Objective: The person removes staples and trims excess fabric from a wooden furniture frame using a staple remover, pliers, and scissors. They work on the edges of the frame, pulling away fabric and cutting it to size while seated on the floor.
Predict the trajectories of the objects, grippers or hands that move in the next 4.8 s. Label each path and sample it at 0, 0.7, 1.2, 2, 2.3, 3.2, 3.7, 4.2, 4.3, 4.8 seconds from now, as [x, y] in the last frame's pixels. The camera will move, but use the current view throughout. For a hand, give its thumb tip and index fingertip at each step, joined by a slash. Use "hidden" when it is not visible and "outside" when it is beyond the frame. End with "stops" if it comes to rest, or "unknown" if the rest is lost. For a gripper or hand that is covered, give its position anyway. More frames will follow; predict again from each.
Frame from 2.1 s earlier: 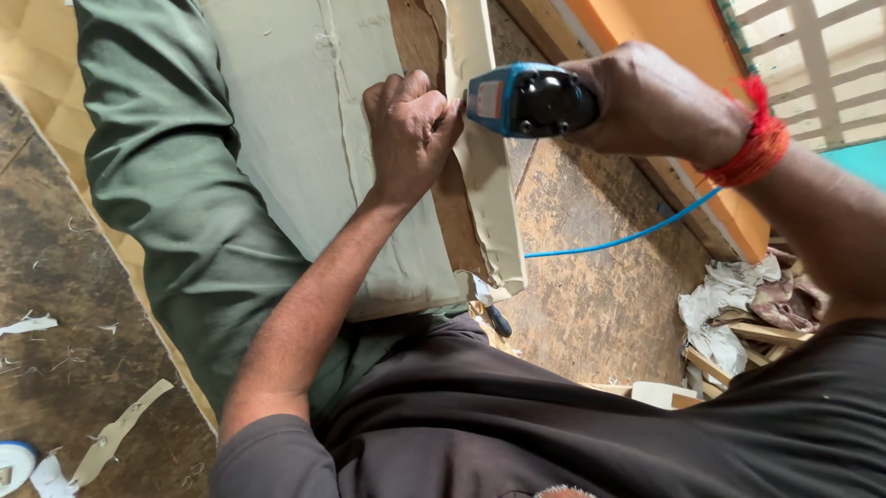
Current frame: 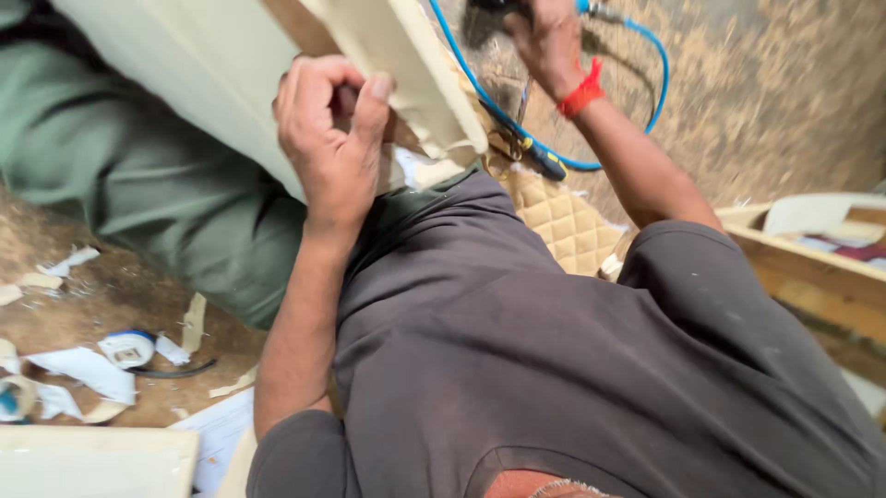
cream upholstered wooden panel: [263, 41] [275, 3] [241, 80] [223, 66] [202, 36] [191, 9] [180, 15] [156, 13] [155, 16] [132, 12]
blue pneumatic staple gun: [505, 14] outside stops
large brass-handled scissors: [509, 142] [505, 148] [568, 213] [523, 443] [537, 434] [500, 353] [471, 355] hidden hidden [361, 404]
long cream fabric strip: hidden hidden hidden [334, 50] [348, 47] [338, 35] [339, 46] [318, 26] [317, 28] [303, 5]
blue air hose: [659, 104] [670, 149] stops
left hand: [398, 81]/[370, 96] [447, 201]/[432, 178] [385, 128]/[383, 115] [314, 27]/[325, 62] [340, 25]/[336, 60] [329, 24]/[333, 48] [319, 21]/[328, 42] [317, 31]/[322, 48] stops
right hand: [505, 41]/[509, 31] [498, 165]/[499, 151] [580, 223]/[569, 243] [540, 259]/[521, 278] [528, 257]/[510, 271] [468, 241]/[478, 254] [467, 246]/[482, 259] [485, 232]/[487, 251] [479, 224]/[478, 247] [457, 217]/[474, 240]

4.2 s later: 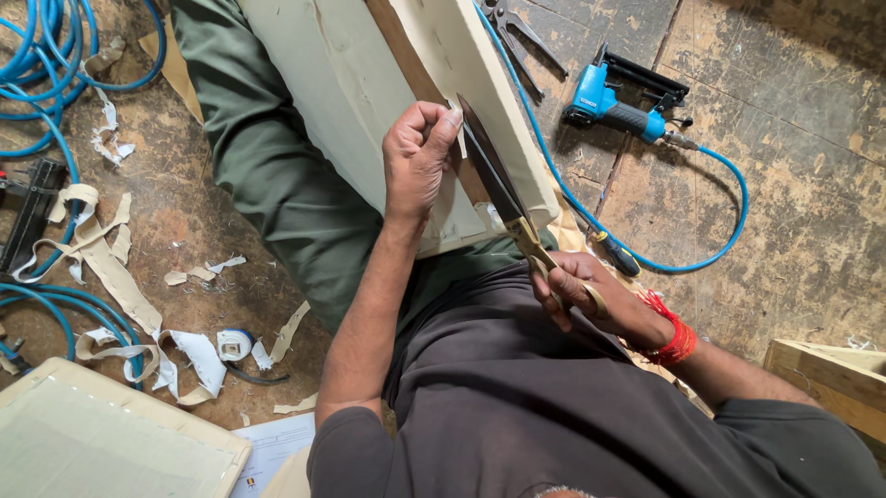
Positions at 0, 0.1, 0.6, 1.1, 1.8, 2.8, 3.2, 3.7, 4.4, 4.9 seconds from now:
cream upholstered wooden panel: [388, 83] [387, 84] [381, 83] [359, 83] [332, 89] [337, 83] [357, 100] stops
large brass-handled scissors: [518, 225] [511, 220] [510, 217] [503, 197] [512, 169] [493, 161] [461, 99] [452, 70] [439, 50] [440, 44]
long cream fabric strip: [454, 113] [453, 115] [449, 100] [434, 73] [413, 53] [414, 57] [396, 48] [383, 26] [264, 47] [216, 67]
left hand: [453, 116]/[453, 127] [453, 117]/[452, 128] [454, 120]/[452, 128] [442, 117]/[444, 121] [406, 73]/[410, 88] [417, 98]/[420, 108] [401, 111]/[401, 119] [392, 116]/[391, 120] [236, 88]/[259, 109] [179, 46]/[232, 94]
right hand: [552, 273]/[551, 300] [548, 265]/[544, 294] [529, 264]/[541, 291] [530, 239]/[543, 271] [575, 217]/[560, 250] [534, 193]/[535, 231] [501, 134]/[507, 186] [487, 85]/[491, 139] [480, 60]/[491, 117] [482, 40]/[489, 114]

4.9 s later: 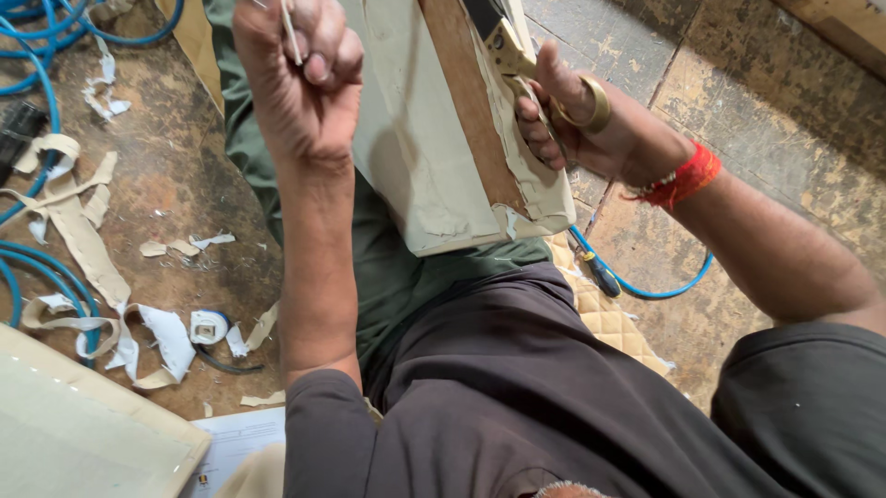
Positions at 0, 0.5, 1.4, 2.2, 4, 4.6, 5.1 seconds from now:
cream upholstered wooden panel: [436, 83] [436, 83] [436, 83] [436, 83] [436, 83] [449, 159] [447, 161]
large brass-handled scissors: [504, 44] [506, 43] [487, 3] outside [600, 160] [626, 315] [641, 324]
long cream fabric strip: [291, 28] [292, 7] [300, 8] [338, 9] hidden hidden hidden
left hand: outside/[296, 58] outside/[288, 30] [256, 21]/[284, 54] [299, 34]/[320, 55] [210, 222]/[210, 185] [509, 246]/[517, 233] [515, 251]/[526, 238]
right hand: [549, 46]/[533, 118] [560, 44]/[535, 118] outside/[501, 63] outside/[488, 47] [628, 228]/[616, 247] [683, 363]/[656, 380] [723, 349]/[698, 392]

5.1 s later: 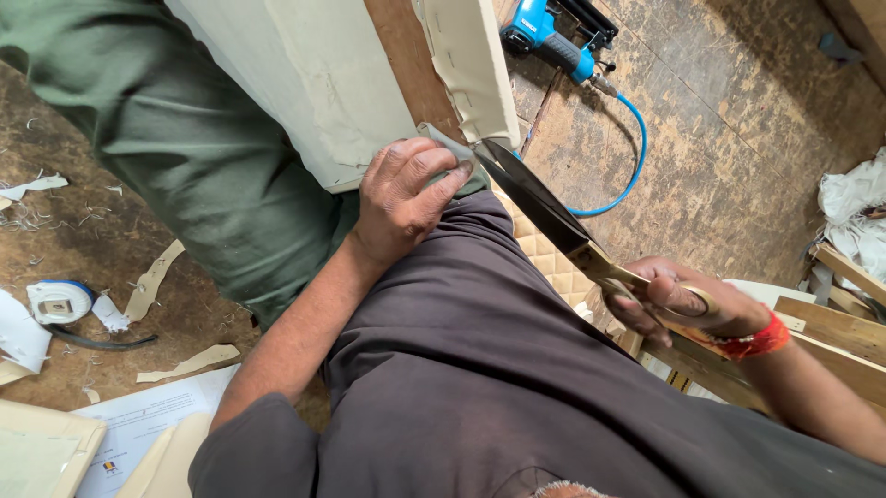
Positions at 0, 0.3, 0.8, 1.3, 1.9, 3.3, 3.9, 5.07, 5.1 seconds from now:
cream upholstered wooden panel: [353, 62] [346, 59] [352, 55] [347, 51] [340, 26] [345, 27] [369, 60] outside outside
large brass-handled scissors: [588, 257] [572, 248] [558, 255] [555, 252] [583, 232] [541, 235] [529, 123] [522, 142] [522, 142]
left hand: [451, 184]/[464, 167] [455, 186]/[461, 172] [458, 188]/[463, 174] [462, 182]/[461, 170] [468, 141]/[478, 125] [426, 136]/[428, 138] [278, 167]/[189, 115] [334, 126]/[356, 137] [328, 125]/[352, 135]
right hand: [673, 281]/[640, 320] [648, 288]/[621, 314] [629, 295]/[599, 324] [584, 316]/[595, 322] [625, 285]/[591, 292] [577, 287]/[587, 299] [518, 152]/[547, 163] outside outside

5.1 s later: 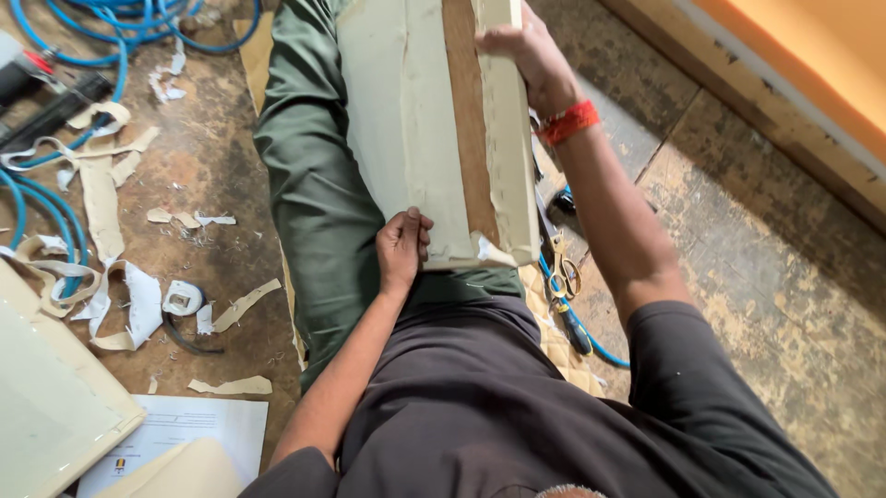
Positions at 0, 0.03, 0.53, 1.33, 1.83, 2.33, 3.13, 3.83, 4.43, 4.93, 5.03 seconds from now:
cream upholstered wooden panel: [436, 118] [436, 121] [449, 123] [404, 136] [414, 141] [429, 140] [331, 83] [232, 148] [260, 200] [281, 150] [286, 167]
left hand: [414, 213]/[427, 226] [411, 213]/[425, 225] [353, 221]/[359, 226] [296, 144]/[301, 141] [309, 151]/[298, 144] [273, 126]/[297, 116] [339, 294]/[227, 259] [227, 299]/[167, 241] [163, 284]/[131, 244] [260, 263]/[182, 225] [279, 269]/[205, 233]
right hand: [485, 39]/[480, 12] [487, 43]/[483, 9] [557, 185]/[598, 108] [581, 159]/[561, 121] [589, 140]/[574, 126] [604, 147]/[597, 155] outside [270, 223]/[245, 169] [422, 271]/[413, 271] [388, 234]/[399, 203] [386, 233]/[401, 203]

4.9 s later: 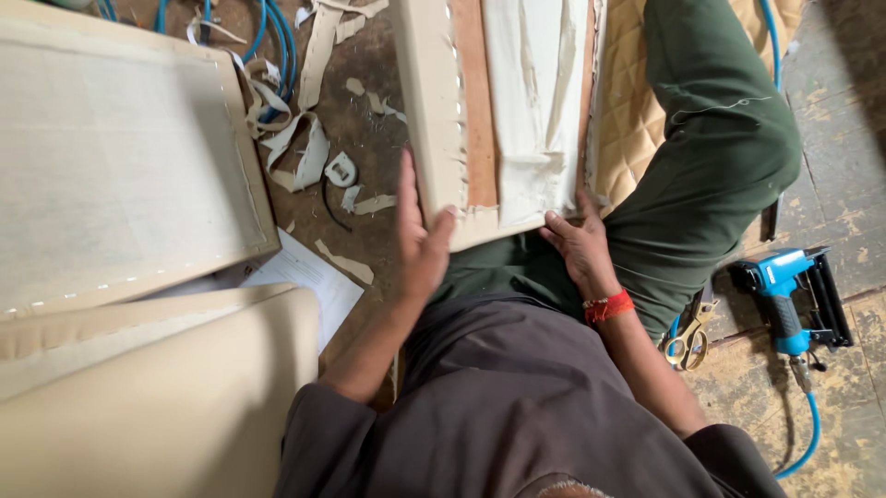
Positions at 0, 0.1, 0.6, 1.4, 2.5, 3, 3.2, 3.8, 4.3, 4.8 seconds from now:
cream upholstered wooden panel: [505, 97] [498, 115] [497, 137] [485, 168] [487, 142] [448, 150] [433, 140] [491, 163] stops
large brass-handled scissors: [692, 332] [692, 332] [692, 332] [687, 330] [712, 330] stops
black and yellow screwdriver: [660, 392] [660, 392] [660, 392] [660, 392] [660, 392] [667, 389] [670, 387] [619, 321] [514, 278] [514, 279]
left hand: [444, 210]/[399, 144] [452, 219]/[409, 155] [419, 189]/[384, 146] [404, 205]/[390, 173] [416, 179]/[386, 143] [392, 180]/[378, 148] [358, 180]/[348, 152] [426, 237]/[392, 167] [459, 232]/[402, 171] [474, 227]/[402, 153]
right hand: [546, 219]/[572, 191] [547, 218]/[574, 193] [737, 292]/[732, 292] [674, 357]/[686, 359] [760, 328]/[752, 333] [652, 382]/[667, 393] [655, 403]/[670, 408] [608, 341]/[603, 318] [528, 296]/[509, 269] [536, 288]/[506, 265]

